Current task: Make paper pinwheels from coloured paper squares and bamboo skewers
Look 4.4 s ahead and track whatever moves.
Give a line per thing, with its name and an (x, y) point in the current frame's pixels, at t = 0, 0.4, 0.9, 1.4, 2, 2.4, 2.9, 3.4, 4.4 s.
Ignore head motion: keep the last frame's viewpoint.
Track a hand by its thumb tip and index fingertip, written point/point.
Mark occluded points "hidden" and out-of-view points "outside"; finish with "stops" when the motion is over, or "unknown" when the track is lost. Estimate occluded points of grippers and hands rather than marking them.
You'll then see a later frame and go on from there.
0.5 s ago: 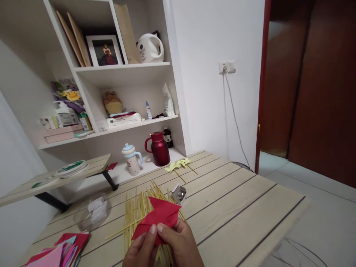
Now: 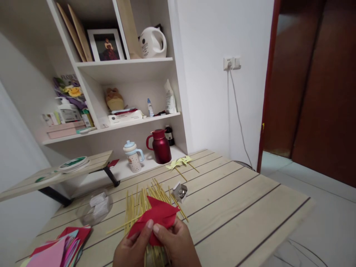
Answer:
red paper pinwheel: (156, 218) (142, 207) (146, 208) (150, 209) (150, 208) (152, 206) stops
left hand: (154, 221)/(153, 227) (144, 205)/(146, 209) (145, 202)/(152, 211) (150, 204)/(153, 211) (152, 202)/(154, 207) (152, 204)/(152, 210) (152, 204)/(153, 211) (153, 203)/(155, 209) (153, 204)/(155, 208)
right hand: (152, 227)/(154, 220) (170, 193)/(167, 197) (157, 200)/(147, 198) (155, 208)/(154, 206) (154, 200)/(152, 203) (158, 193)/(154, 188) (159, 200)/(162, 192) (157, 206)/(153, 191) (156, 207)/(155, 204)

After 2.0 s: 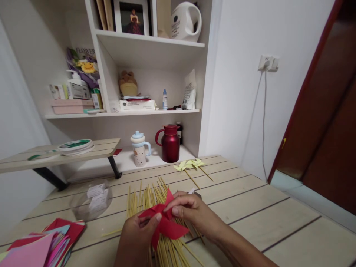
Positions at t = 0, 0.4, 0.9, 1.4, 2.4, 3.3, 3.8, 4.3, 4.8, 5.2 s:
left hand: (166, 211)/(166, 217) (165, 213)/(163, 220) (165, 212)/(164, 221) (165, 212)/(166, 219) (166, 213)/(165, 217) (167, 213)/(167, 219) (169, 215)/(168, 215) (171, 216)/(170, 217) (177, 218)/(169, 225) (166, 214)/(163, 218)
right hand: (171, 210)/(167, 213) (176, 201)/(170, 193) (176, 211)/(180, 200) (174, 218)/(169, 197) (171, 218)/(171, 216) (169, 219)/(174, 221) (171, 217)/(175, 218) (172, 218)/(176, 218) (173, 215)/(177, 217) (179, 196)/(180, 180)

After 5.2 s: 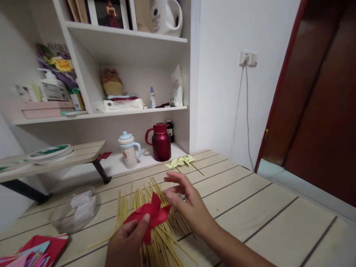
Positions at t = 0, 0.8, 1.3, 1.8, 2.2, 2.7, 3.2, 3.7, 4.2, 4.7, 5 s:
left hand: (154, 216)/(152, 220) (154, 217)/(152, 228) (158, 221)/(155, 227) (154, 222)/(152, 226) (157, 222)/(155, 225) (155, 220)/(152, 226) (155, 218)/(155, 223) (158, 219)/(156, 225) (155, 219)/(157, 231) (159, 221)/(156, 226) (156, 218)/(151, 223)
right hand: (167, 196)/(167, 179) (155, 218)/(155, 210) (155, 213)/(166, 222) (164, 195)/(162, 209) (160, 217)/(159, 207) (158, 221)/(154, 220) (157, 222)/(153, 218) (159, 219)/(157, 216) (161, 218)/(164, 219) (162, 218)/(165, 219) (161, 217)/(159, 212)

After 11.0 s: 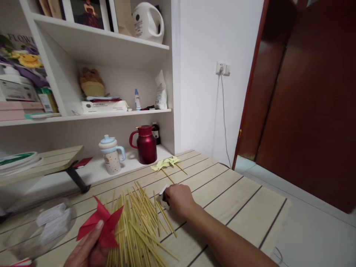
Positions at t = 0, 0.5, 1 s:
right hand: (170, 198)/(168, 200) (164, 192)/(165, 191) (168, 191)/(171, 195)

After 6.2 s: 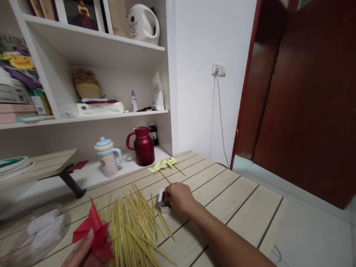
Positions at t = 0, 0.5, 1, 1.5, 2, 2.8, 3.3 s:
red paper pinwheel: hidden hidden (94, 229) (106, 230) (103, 228) (102, 229) hidden
metal thumbtack: hidden hidden hidden hidden (185, 226) (180, 210) (177, 202)
right hand: (165, 200)/(166, 196) (165, 195)/(164, 192) (165, 197)/(165, 199) (185, 225)/(184, 228) (187, 221)/(184, 219) (184, 222)/(182, 224) (178, 216)/(183, 213)

